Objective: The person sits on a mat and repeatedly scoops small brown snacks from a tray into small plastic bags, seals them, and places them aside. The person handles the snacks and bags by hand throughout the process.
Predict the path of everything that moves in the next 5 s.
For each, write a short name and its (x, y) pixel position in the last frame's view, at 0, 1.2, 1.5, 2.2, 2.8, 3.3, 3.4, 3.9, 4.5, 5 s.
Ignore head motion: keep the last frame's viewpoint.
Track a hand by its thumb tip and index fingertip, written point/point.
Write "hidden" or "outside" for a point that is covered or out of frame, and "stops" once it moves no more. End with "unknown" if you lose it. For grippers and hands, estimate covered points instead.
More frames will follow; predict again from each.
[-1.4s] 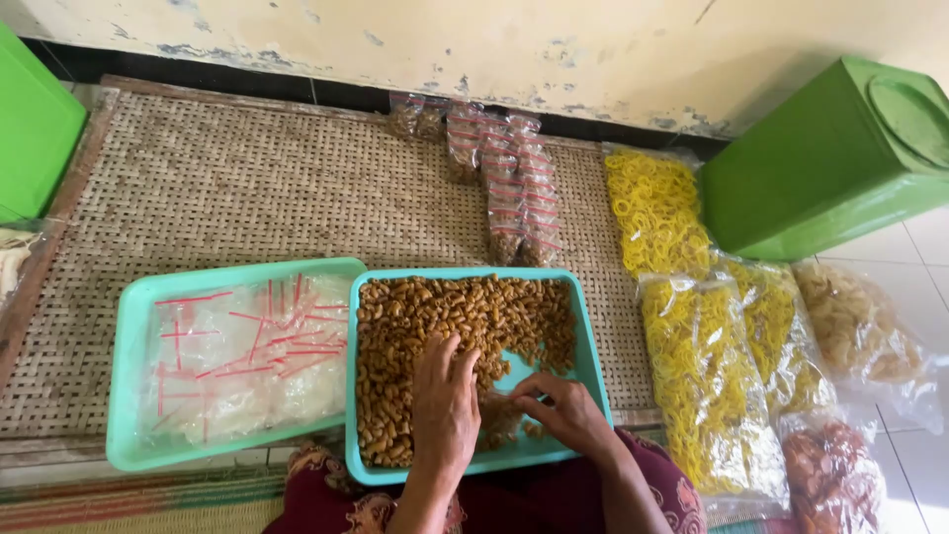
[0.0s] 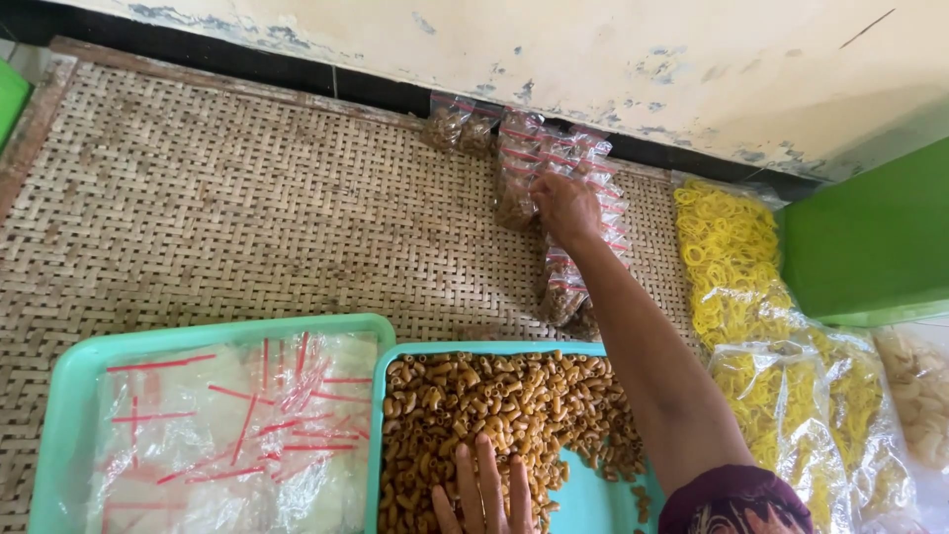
small clear zip bag with red strip: hidden hidden hidden (274, 474) outside outside outside outside outside outside
left hand: (531, 481)/(515, 454) (324, 483)/(286, 460) (308, 475)/(290, 436) (283, 484)/(286, 466) outside outside outside outside outside outside
right hand: (536, 188)/(535, 196) outside/(737, 533) outside/(715, 516) outside/(706, 532) outside outside outside outside outside outside

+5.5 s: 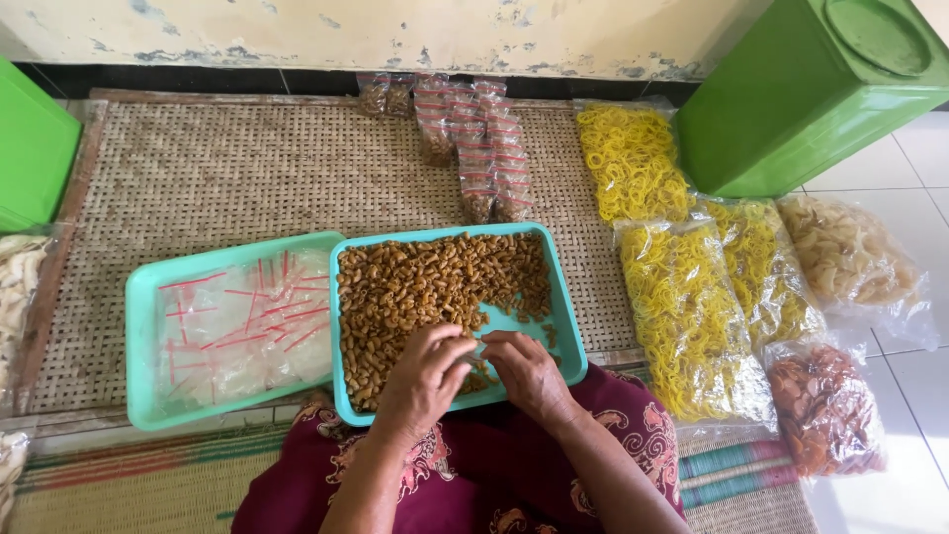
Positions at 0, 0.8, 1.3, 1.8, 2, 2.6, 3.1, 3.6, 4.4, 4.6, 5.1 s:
small clear zip bag with red strip: (476, 353) (485, 350) (494, 364) (453, 324) (439, 315) (446, 323) (459, 337) (457, 335) (453, 323) (457, 326) (459, 332)
left hand: (467, 361)/(470, 338) (484, 379)/(484, 380) (476, 388)/(491, 387) (446, 342)/(445, 346) (430, 333)/(433, 333) (432, 338)/(442, 336) (446, 353)/(450, 358) (455, 352)/(459, 357) (439, 343)/(447, 340) (442, 344)/(450, 344) (442, 348)/(451, 352)
right hand: (488, 357)/(484, 353) (490, 358)/(485, 363) (502, 362)/(491, 369) (495, 362)/(508, 312) (487, 367)/(503, 311) (456, 347)/(463, 312) (493, 337)/(491, 329) (456, 334)/(450, 338) (487, 379)/(495, 326) (469, 362)/(478, 312) (475, 349)/(476, 340)

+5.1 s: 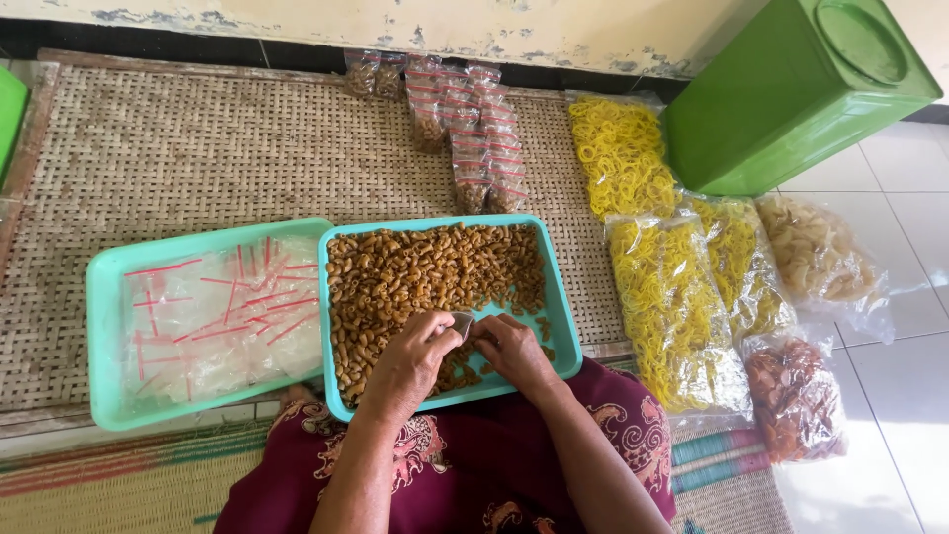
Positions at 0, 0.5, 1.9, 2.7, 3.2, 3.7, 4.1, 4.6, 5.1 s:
small clear zip bag with red strip: (460, 326) (457, 331) (449, 315) (451, 327) (440, 313) (441, 312) (447, 318) stops
left hand: (442, 343)/(452, 347) (443, 346)/(460, 349) (434, 333)/(443, 334) (441, 339)/(451, 342) (423, 337)/(430, 337) (427, 333)/(435, 332) (433, 335)/(439, 336) (435, 342)/(446, 343) (438, 339)/(446, 341)
right hand: (472, 343)/(473, 335) (470, 327)/(464, 324) (463, 338)/(466, 316) (456, 328)/(441, 307) (471, 367)/(478, 313) (455, 341)/(460, 301) (469, 331)/(468, 323) (449, 326)/(447, 318) (539, 369)/(534, 351)

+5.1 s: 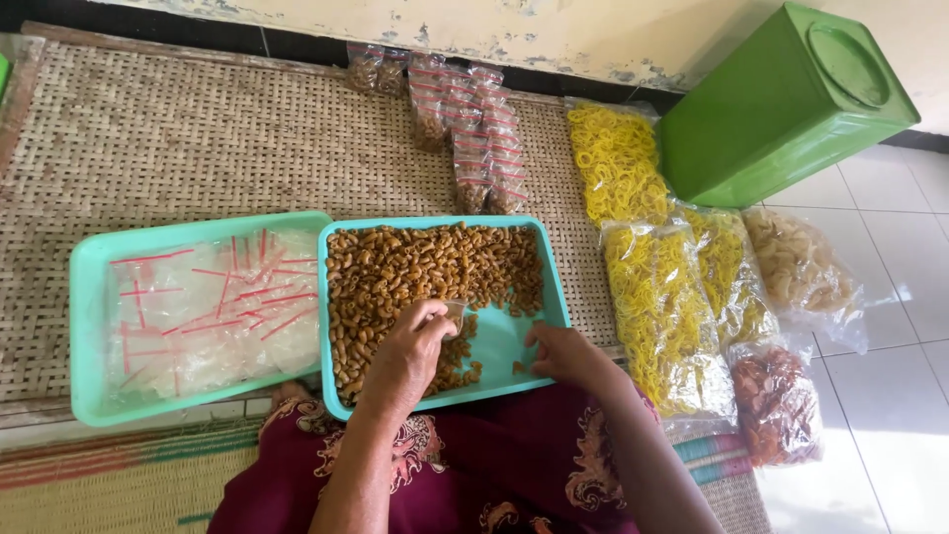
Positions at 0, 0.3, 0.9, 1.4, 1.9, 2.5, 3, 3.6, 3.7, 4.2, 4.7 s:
right hand: (535, 368)/(530, 350) (499, 377)/(498, 340) (457, 346)/(461, 311) (479, 325)/(477, 316) (470, 321)/(467, 296) (459, 357)/(468, 304) (455, 338)/(458, 317) (455, 313)/(455, 303) (446, 317)/(442, 307) (470, 369)/(479, 319) (454, 348)/(456, 306)

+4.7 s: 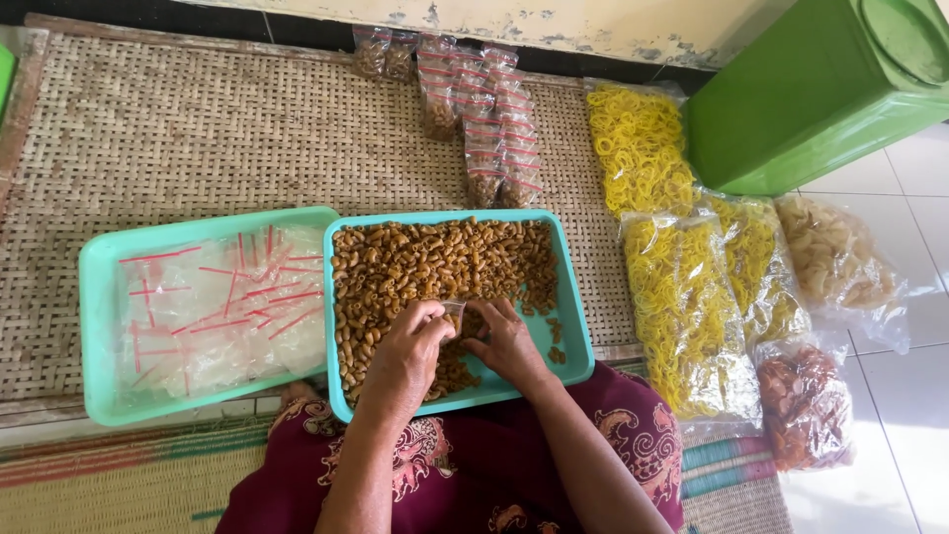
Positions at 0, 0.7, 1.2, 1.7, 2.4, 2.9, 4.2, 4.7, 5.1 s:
right hand: (465, 346)/(467, 303) (480, 324)/(481, 312) (487, 348)/(494, 306) (466, 350)/(469, 299) (484, 326)/(484, 312) (485, 328)/(482, 299) (476, 330)/(474, 317) (466, 327)/(460, 296) (486, 366)/(485, 318)

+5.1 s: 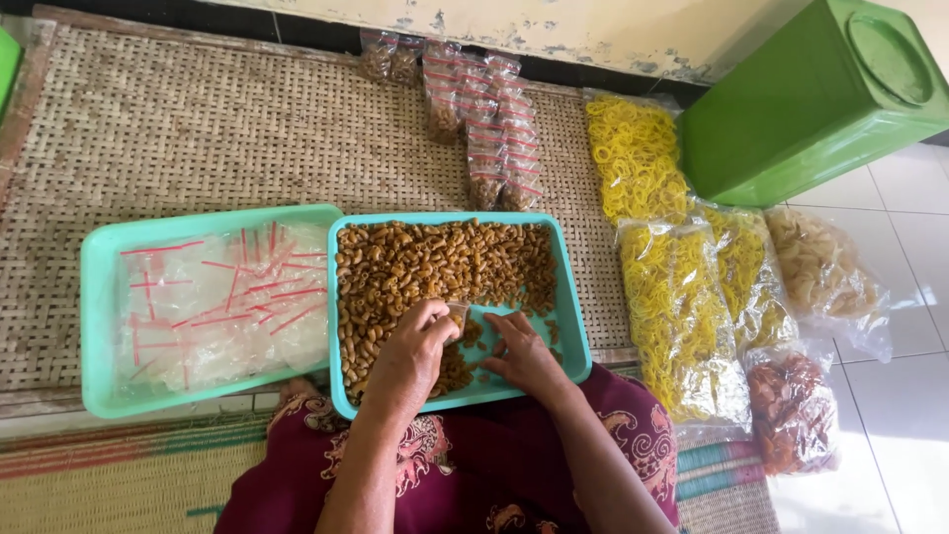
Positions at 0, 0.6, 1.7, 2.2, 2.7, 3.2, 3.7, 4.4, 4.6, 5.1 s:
small clear zip bag with red strip: (455, 319) (456, 319) (455, 322) (457, 318) (454, 321) (457, 323) (454, 324) (454, 323) (455, 325) (456, 339)
right hand: (486, 364)/(486, 317) (464, 327)/(466, 304) (485, 352)/(490, 312) (463, 345)/(469, 294) (460, 332)/(468, 313) (484, 320)/(483, 312) (487, 341)/(489, 305) (463, 338)/(462, 308) (465, 336)/(462, 322) (465, 325)/(470, 311)

